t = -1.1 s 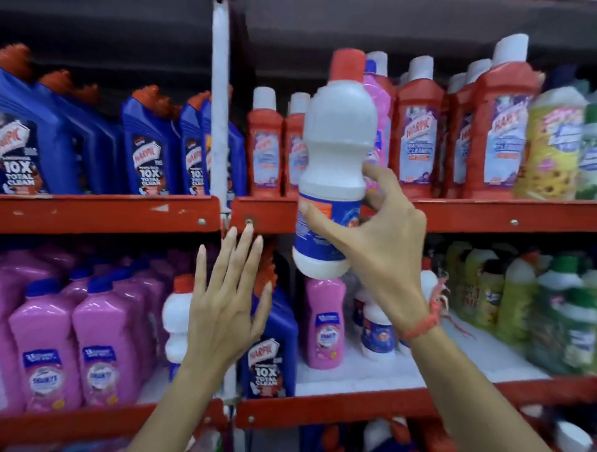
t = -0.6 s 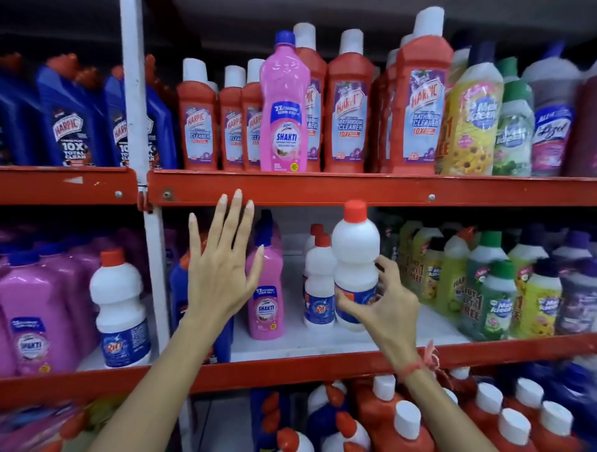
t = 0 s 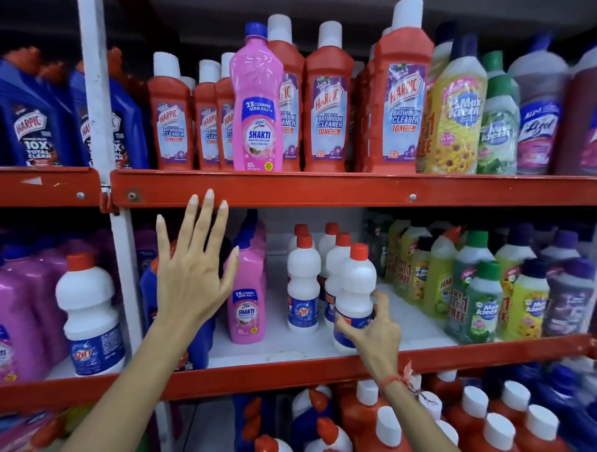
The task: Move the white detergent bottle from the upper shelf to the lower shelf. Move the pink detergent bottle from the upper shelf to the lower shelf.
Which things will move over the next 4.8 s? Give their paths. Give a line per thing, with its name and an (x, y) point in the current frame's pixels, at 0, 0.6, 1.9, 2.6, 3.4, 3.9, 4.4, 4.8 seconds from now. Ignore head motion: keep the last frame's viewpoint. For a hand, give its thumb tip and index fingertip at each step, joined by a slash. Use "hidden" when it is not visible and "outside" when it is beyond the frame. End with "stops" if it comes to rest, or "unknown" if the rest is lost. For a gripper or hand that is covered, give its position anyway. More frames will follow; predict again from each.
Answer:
white detergent bottle with red cap: (91, 315) (91, 315) (102, 308) (301, 299) stops
pink detergent bottle with blue cap: (257, 101) (257, 101) (257, 101) (257, 101) (257, 101) (266, 108) (272, 119) (247, 279)
left hand: (231, 246)/(216, 201) (103, 238)/(84, 196) (38, 227)/(39, 185) (207, 225)/(197, 184) (202, 220)/(190, 178) (213, 233)/(204, 190) (201, 236)/(193, 193) (201, 246)/(191, 203)
right hand: (335, 318)/(365, 295) (253, 315)/(270, 309) (67, 347)/(111, 292) (283, 326)/(305, 287) (281, 170)/(301, 153) (242, 146)/(296, 113) (233, 147)/(304, 110) (220, 308)/(271, 268)

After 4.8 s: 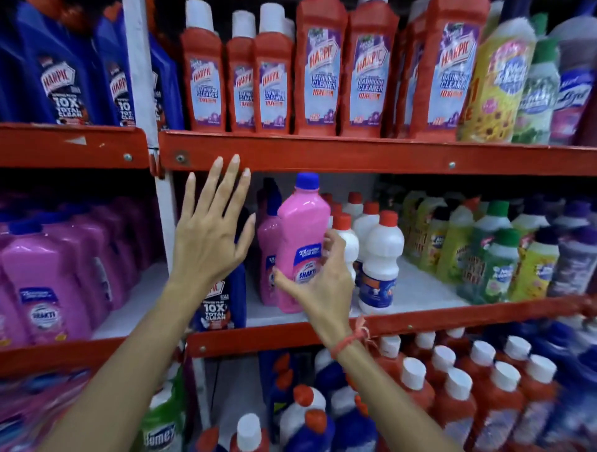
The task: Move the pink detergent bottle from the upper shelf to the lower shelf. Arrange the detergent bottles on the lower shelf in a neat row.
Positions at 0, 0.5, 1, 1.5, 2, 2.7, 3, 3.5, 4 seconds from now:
pink detergent bottle with blue cap: (300, 242) (283, 268) (295, 259) (295, 259) (295, 259) (295, 259) (295, 259) (295, 259) (286, 271)
left hand: (249, 211)/(239, 167) (250, 224)/(240, 181) (326, 256)/(320, 232) (394, 282)/(364, 266) (389, 266)/(387, 260) (334, 275)/(338, 264) (329, 275)/(327, 263) (257, 293)/(250, 281) (258, 286)/(258, 269)
right hand: (271, 270)/(315, 233) (259, 292)/(301, 258) (371, 269)/(376, 266) (414, 266)/(388, 264) (421, 272)/(396, 263) (362, 265)/(342, 262) (366, 270)/(346, 267) (316, 274)/(305, 268) (309, 287)/(300, 267)

